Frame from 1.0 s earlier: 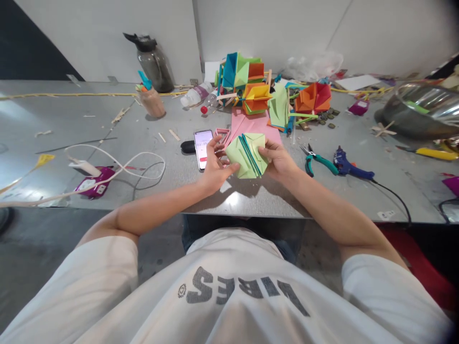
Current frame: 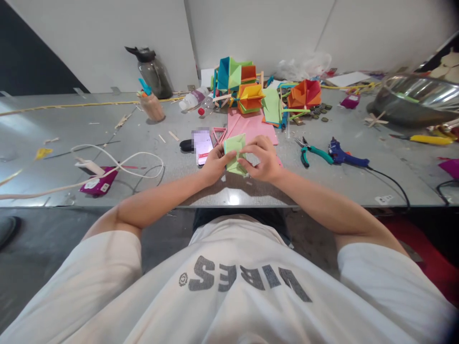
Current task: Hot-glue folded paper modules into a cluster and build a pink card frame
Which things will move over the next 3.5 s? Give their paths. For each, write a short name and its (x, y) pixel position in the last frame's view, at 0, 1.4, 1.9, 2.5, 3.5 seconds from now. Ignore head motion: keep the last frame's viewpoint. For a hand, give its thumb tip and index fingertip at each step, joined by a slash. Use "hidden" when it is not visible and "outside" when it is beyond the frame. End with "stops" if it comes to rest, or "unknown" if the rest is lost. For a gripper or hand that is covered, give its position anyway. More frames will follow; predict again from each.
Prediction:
green and teal folded paper cluster: (235, 154) (229, 158) (230, 158) (225, 150) (228, 154)
blue hot glue gun: (344, 156) (341, 154) (329, 137) (258, 146) (255, 162)
left hand: (239, 151)/(237, 147) (232, 155)/(239, 151) (230, 152)/(237, 150) (221, 137)/(230, 139) (224, 138)/(237, 144)
right hand: (234, 160)/(240, 156) (350, 163)/(353, 149) (325, 150)/(327, 144) (255, 158)/(254, 150) (252, 171)/(260, 170)

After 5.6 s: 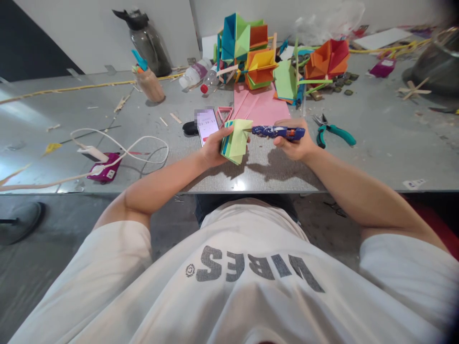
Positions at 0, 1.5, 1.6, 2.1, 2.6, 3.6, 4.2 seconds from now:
green and teal folded paper cluster: (237, 140) (233, 139) (233, 140) (229, 133) (231, 135) (229, 131) (232, 130)
blue hot glue gun: (278, 133) (284, 131) (284, 132) (271, 150) (269, 151) (277, 139) (261, 152)
left hand: (234, 122)/(245, 128) (228, 125)/(244, 126) (227, 125)/(243, 126) (221, 119)/(237, 123) (222, 120)/(237, 122) (219, 115)/(234, 118) (222, 118)/(234, 124)
right hand: (270, 145)/(284, 142) (275, 144)/(280, 143) (276, 144)/(281, 143) (269, 166)/(271, 156) (264, 166)/(271, 156) (268, 157)/(266, 145) (256, 166)/(268, 156)

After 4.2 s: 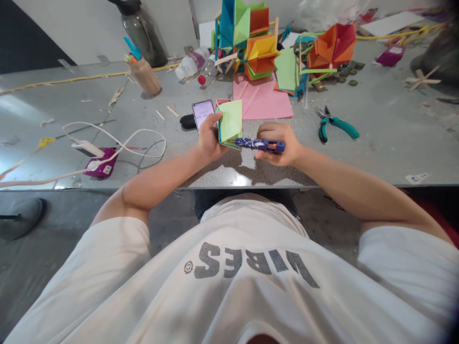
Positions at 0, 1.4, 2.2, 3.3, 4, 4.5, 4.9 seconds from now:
green and teal folded paper cluster: (230, 123) (227, 120) (225, 109) (237, 124) (252, 125) (253, 127) (247, 131)
blue hot glue gun: (260, 145) (329, 112) (378, 120) stops
left hand: (220, 111)/(232, 117) (217, 105)/(227, 106) (219, 95)/(223, 102) (234, 147)/(217, 133) (227, 142)/(213, 129) (226, 148)/(234, 134) (225, 138)/(229, 130)
right hand: (255, 161)/(268, 150) (321, 125)/(325, 113) (296, 107)/(294, 110) (262, 119)/(257, 119) (266, 105)/(269, 106) (263, 108)/(271, 103) (255, 122)/(264, 109)

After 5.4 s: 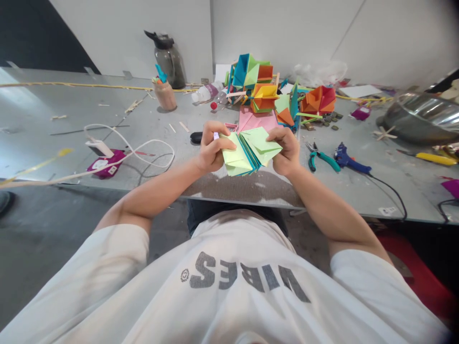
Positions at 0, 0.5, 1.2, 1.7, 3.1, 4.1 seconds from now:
green and teal folded paper cluster: (250, 152) (251, 151) (250, 155) (246, 167) (243, 141) (241, 145)
left hand: (227, 159)/(226, 148) (227, 156)/(232, 148) (227, 153)/(235, 147) (238, 158)/(241, 156) (229, 135)/(230, 135) (243, 146)/(236, 148)
right hand: (267, 151)/(266, 142) (264, 154)/(269, 141) (271, 150)/(270, 144) (259, 160)/(255, 158) (253, 160)/(263, 135) (239, 157)/(255, 133)

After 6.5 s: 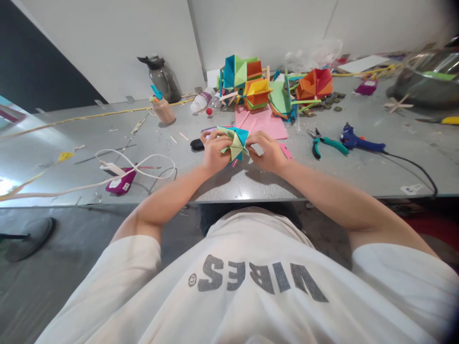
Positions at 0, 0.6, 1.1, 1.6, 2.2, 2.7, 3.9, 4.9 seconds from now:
green and teal folded paper cluster: (236, 143) (237, 145) (237, 144) (237, 145) (233, 137) (237, 143) (251, 133) (265, 104)
left hand: (234, 148)/(235, 152) (235, 147)/(235, 148) (237, 146)/(230, 137) (238, 147)/(230, 141) (230, 134)/(226, 138) (236, 146)/(226, 143) (244, 153)/(233, 125) (190, 118)/(188, 116)
right hand: (246, 151)/(244, 147) (246, 149)/(244, 145) (251, 147)/(248, 143) (250, 149)/(248, 149) (257, 143)/(256, 136) (249, 157)/(247, 150) (254, 134)/(260, 136) (260, 114)/(260, 114)

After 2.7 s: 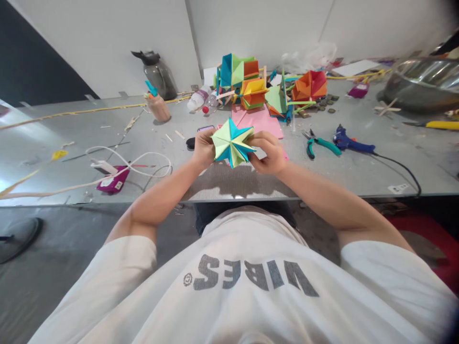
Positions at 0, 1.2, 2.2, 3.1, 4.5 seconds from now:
green and teal folded paper cluster: (233, 142) (247, 133) (262, 103) stops
pink card triangle frame: hidden hidden (224, 130) (224, 131) (232, 140)
left hand: (232, 145)/(222, 142) (240, 152)/(229, 124) (186, 115)/(184, 113) (189, 130)/(195, 118) (242, 142)/(235, 146)
right hand: (245, 156)/(243, 149) (250, 133)/(256, 135) (257, 114)/(256, 114) (232, 135)/(227, 135) (264, 133)/(262, 132)

